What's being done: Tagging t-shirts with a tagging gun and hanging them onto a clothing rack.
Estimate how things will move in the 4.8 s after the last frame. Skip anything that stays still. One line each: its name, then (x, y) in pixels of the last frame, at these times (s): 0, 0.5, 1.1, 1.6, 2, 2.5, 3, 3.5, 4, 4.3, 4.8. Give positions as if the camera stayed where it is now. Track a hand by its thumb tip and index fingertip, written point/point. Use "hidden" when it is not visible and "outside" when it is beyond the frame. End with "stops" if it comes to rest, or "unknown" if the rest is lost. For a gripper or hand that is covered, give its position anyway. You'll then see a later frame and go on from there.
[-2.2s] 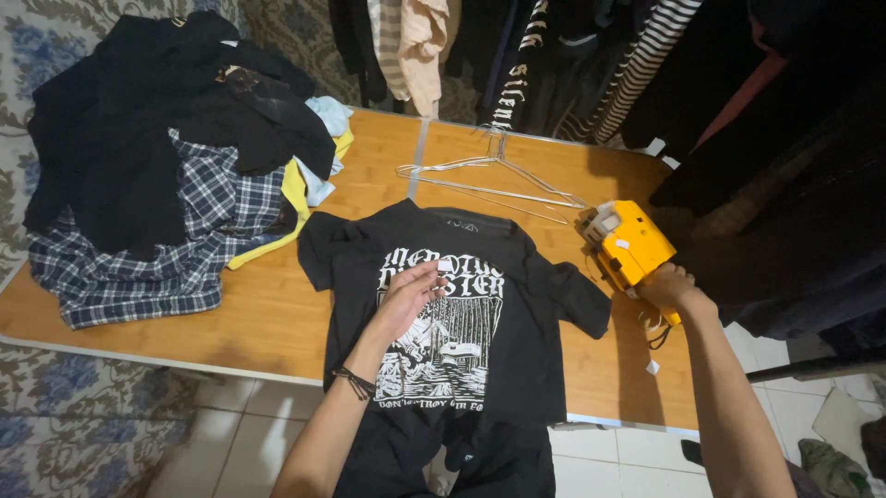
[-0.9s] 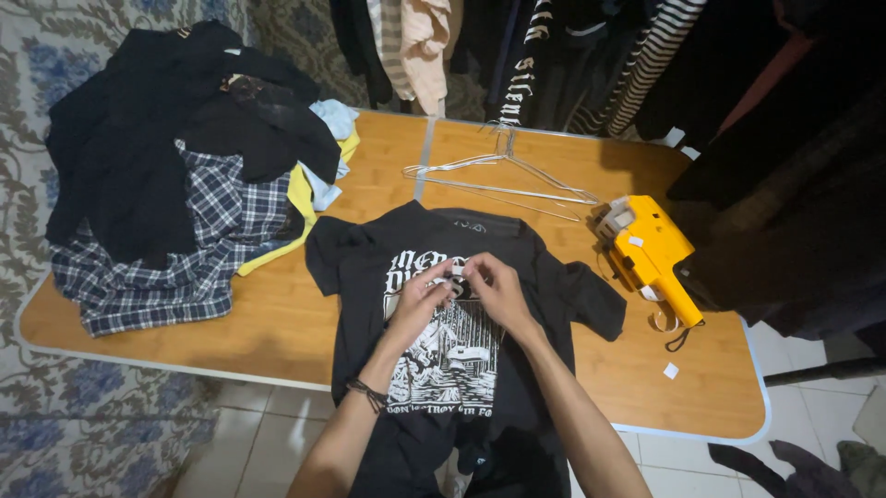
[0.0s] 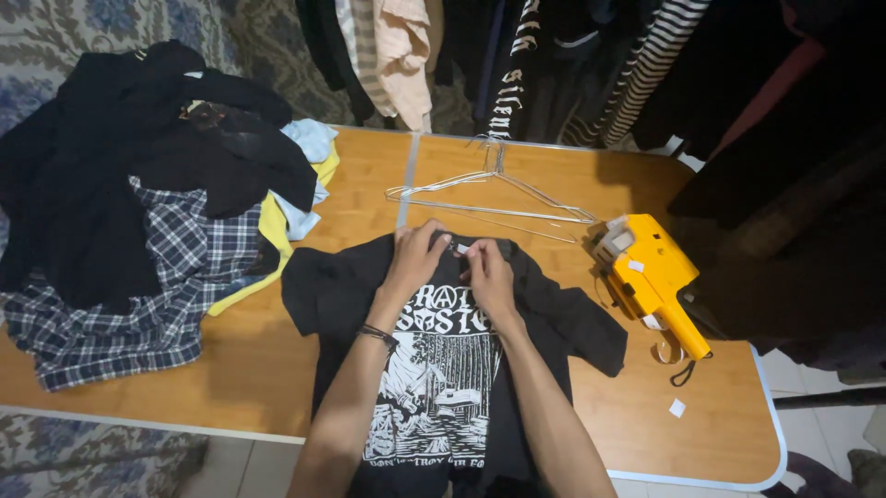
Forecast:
small white price sticker: (461, 249) (459, 251) (461, 255) hidden hidden hidden hidden (455, 255) (449, 253) (448, 251) (442, 249)
left hand: (448, 239)/(443, 234) (446, 238)/(443, 233) (459, 256)/(449, 244) (458, 257)/(456, 243) (456, 257)/(463, 245) (464, 260)/(459, 250) (454, 255)/(450, 246) (454, 253)/(453, 241) stops
right hand: (472, 249)/(472, 250) (468, 252)/(467, 252) (466, 253)/(467, 254) (470, 262)/(479, 241) (473, 263)/(473, 253) (474, 254)/(477, 251) (484, 251)/(481, 244) (481, 253)/(479, 245) (475, 264)/(475, 245) (477, 257)/(484, 239) (515, 234)/(522, 221)

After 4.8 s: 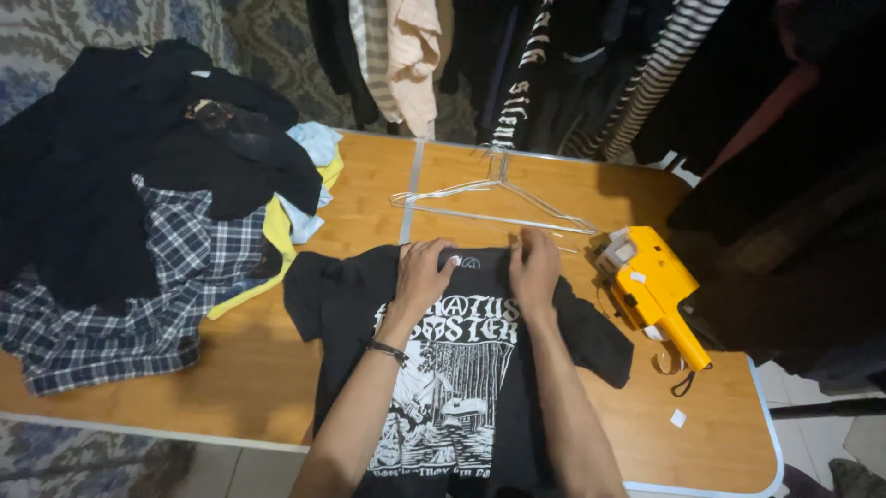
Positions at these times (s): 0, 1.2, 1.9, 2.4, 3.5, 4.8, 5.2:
wire hanger: (498, 194) (492, 193) (516, 225) (553, 184) (483, 215) (521, 275) (521, 275)
left hand: (455, 261)/(452, 248) (455, 262)/(453, 245) (394, 228)/(391, 208) (510, 311)/(509, 265) (415, 232)/(412, 226) (405, 230)/(405, 212) (440, 259)/(431, 242)
right hand: (519, 245)/(526, 232) (522, 207)/(522, 206) (519, 250)/(515, 253) (526, 263)/(521, 266) (564, 259)/(601, 236) (547, 269)/(547, 294) (548, 270)/(545, 287)

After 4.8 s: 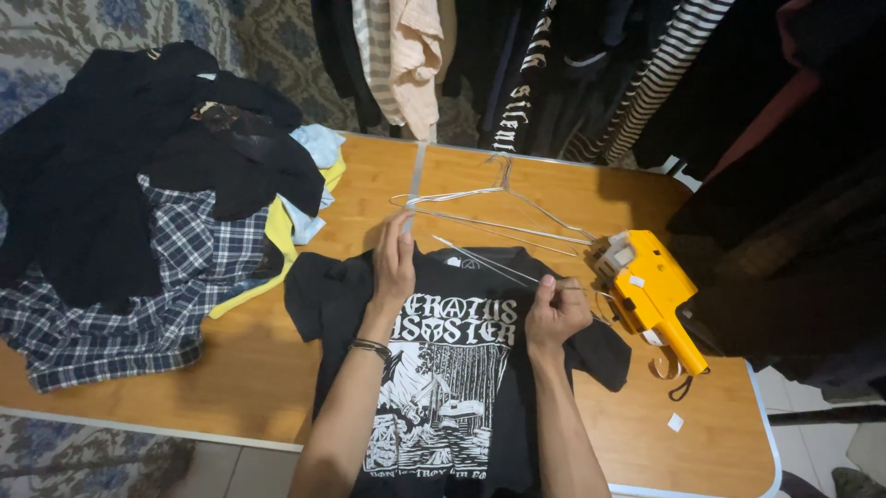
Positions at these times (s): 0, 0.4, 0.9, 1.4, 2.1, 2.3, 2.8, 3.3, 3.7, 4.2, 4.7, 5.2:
black t-shirt with white graphic: (439, 373) (436, 375) (437, 375) (433, 376) (437, 377) (439, 380) (432, 397) (429, 439) (430, 468) (430, 483) (433, 496) outside
wire hanger: (523, 278) (524, 278) (523, 276) (526, 277) (575, 213) (568, 138) (545, 210) (537, 295) (555, 330) (558, 339) (570, 330) (565, 329)
left hand: (408, 231)/(409, 213) (442, 261)/(434, 243) (447, 261)/(439, 248) (456, 269)/(441, 259) (462, 258)/(462, 241) (472, 264)/(474, 243) (468, 276)/(467, 245) (447, 314)/(439, 276) (377, 315)/(386, 297) (395, 300)/(396, 296) (401, 337)/(410, 305) (456, 344)/(456, 320)
right hand: (549, 273)/(549, 298) (550, 273)/(547, 290) (550, 273)/(548, 286) (549, 275)/(548, 285) (633, 216)/(608, 238) (603, 151)/(587, 179) (537, 187)/(545, 216) (551, 282)/(571, 309) (569, 321)/(602, 341) (563, 342)/(572, 347) (581, 329)/(598, 342) (558, 311)/(578, 333)

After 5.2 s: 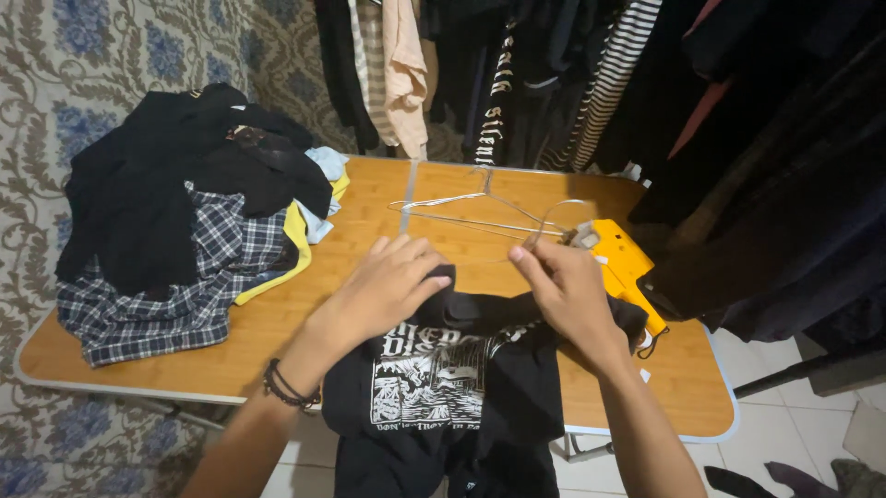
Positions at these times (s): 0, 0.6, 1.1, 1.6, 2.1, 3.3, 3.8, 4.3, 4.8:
black t-shirt with white graphic: (432, 371) (430, 370) (434, 377) (435, 370) (451, 330) (458, 334) (460, 348) (453, 371) (459, 394)
wire hanger: (525, 267) (536, 265) (488, 258) (458, 215) (470, 69) (477, 200) (483, 192) (493, 214) (507, 230)
left hand: (445, 286)/(444, 272) (417, 283)/(411, 274) (397, 282)/(395, 269) (363, 237)/(348, 237) (342, 115)/(329, 117) (356, 292)/(361, 271) (371, 344)/(376, 338) (365, 316)/(366, 277) (376, 274)/(352, 262)
right hand: (517, 252)/(536, 271) (543, 254)/(551, 272) (551, 274)/(556, 251) (590, 244)/(588, 227) (633, 120)/(635, 108) (576, 224)/(576, 225) (600, 221)/(599, 221) (599, 248)/(598, 247) (632, 248)/(632, 249)

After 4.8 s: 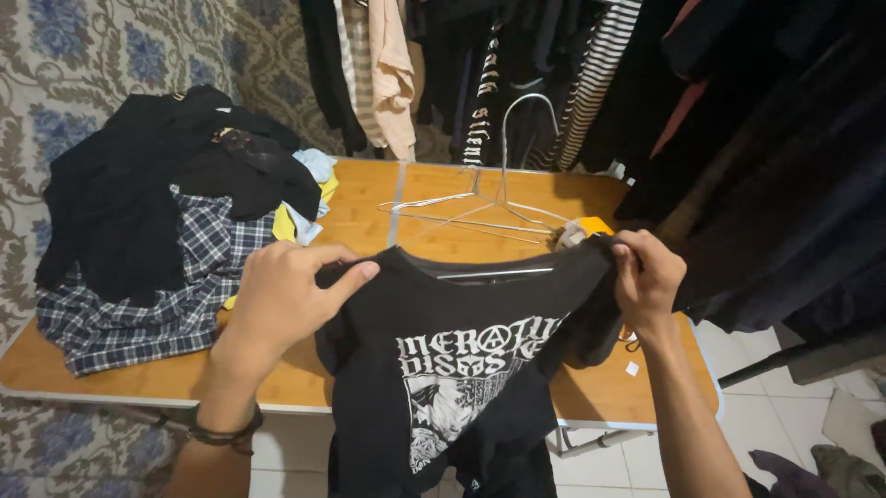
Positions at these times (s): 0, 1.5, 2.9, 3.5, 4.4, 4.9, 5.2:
black t-shirt with white graphic: (457, 387) (505, 271) (403, 97) (429, 42) outside outside (462, 4)
wire hanger: (498, 224) (496, 169) outside outside outside outside outside
black garment with white sleeve lettering: (485, 102) (485, 102) (485, 102) (531, 4) outside outside outside
bunch of dark and striped shirts: (584, 86) (584, 86) (584, 86) (584, 86) (584, 86) (584, 86) outside
left hand: (372, 270)/(347, 259) (330, 258)/(333, 266) (239, 35)/(234, 100) (326, 10)/(300, 59) outside outside/(362, 3) outside/(357, 14)
right hand: (619, 240)/(619, 240) (656, 142)/(660, 148) outside outside outside outside outside

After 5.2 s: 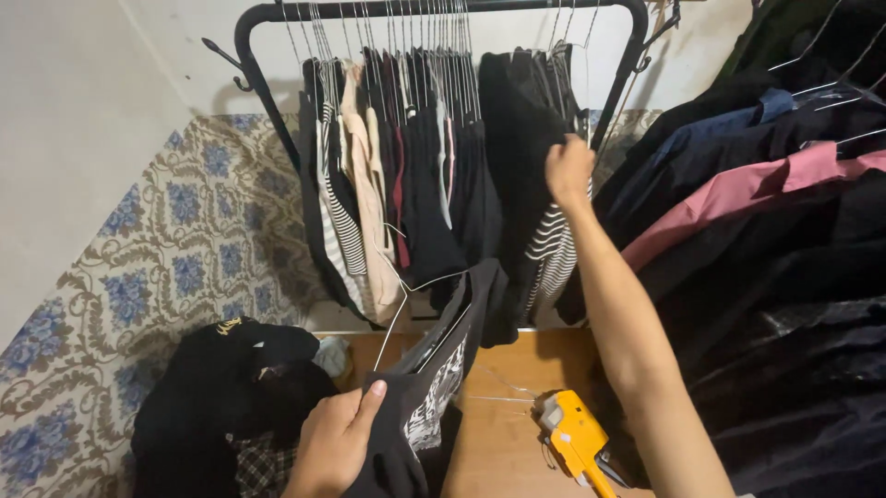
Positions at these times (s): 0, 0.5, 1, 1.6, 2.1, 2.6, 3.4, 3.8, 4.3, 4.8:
black t-shirt with white graphic: (428, 404) (428, 403) (436, 391) (465, 380) (494, 426) (570, 334) (531, 249) (528, 226) (531, 221) (524, 199)
wire hanger: (417, 304) (417, 303) (416, 301) (462, 252) (532, 243) (617, 157) (569, 88) (561, 67) (546, 69) (537, 55)
black garment with white sleeve lettering: (475, 194) (475, 194) (482, 177) (517, 271) (517, 271) (517, 271) (488, 205) (493, 197) (499, 181) (498, 166)
bunch of dark and striped shirts: (540, 187) (565, 179) (587, 194) stops
left hand: (380, 386)/(357, 422) (379, 382)/(358, 420) (381, 379)/(368, 411) (452, 324)/(440, 349) (527, 376)/(527, 389) (558, 298)/(546, 264) (504, 215)/(498, 180) (507, 224)/(492, 182) (506, 201)/(512, 172) (506, 197)/(514, 144)
right hand: (560, 143)/(567, 133) (532, 155)/(560, 127) (452, 158)/(468, 133) (498, 296)/(499, 297) (514, 331)/(530, 336) (619, 213)/(626, 224) (565, 138)/(569, 146) (553, 110)/(559, 121) (544, 112)/(549, 121) (539, 94)/(542, 99)

